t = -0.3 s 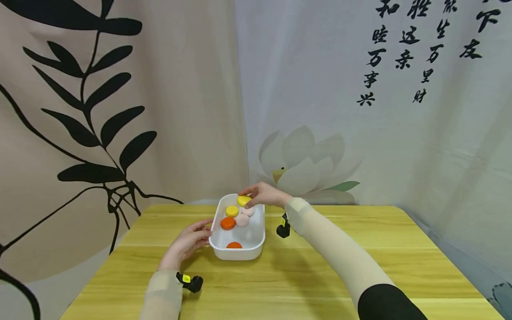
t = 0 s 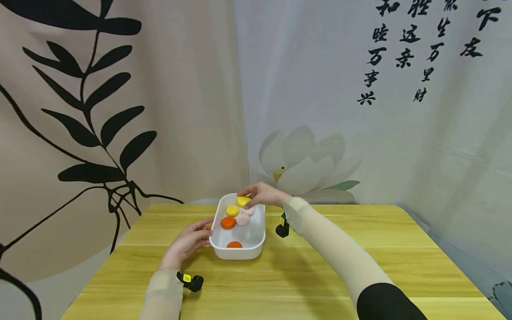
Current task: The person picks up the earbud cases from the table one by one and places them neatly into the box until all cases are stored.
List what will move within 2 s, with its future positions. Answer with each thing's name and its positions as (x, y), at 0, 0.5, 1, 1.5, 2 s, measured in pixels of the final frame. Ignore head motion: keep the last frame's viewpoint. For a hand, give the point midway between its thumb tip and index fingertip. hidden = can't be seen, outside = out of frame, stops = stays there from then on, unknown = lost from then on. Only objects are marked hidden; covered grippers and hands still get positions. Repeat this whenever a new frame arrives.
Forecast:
yellow earbud case: (243, 202) (242, 205) (240, 209) (239, 213) (241, 218)
right hand: (236, 202) (236, 205) (233, 209) (232, 213) (234, 218)

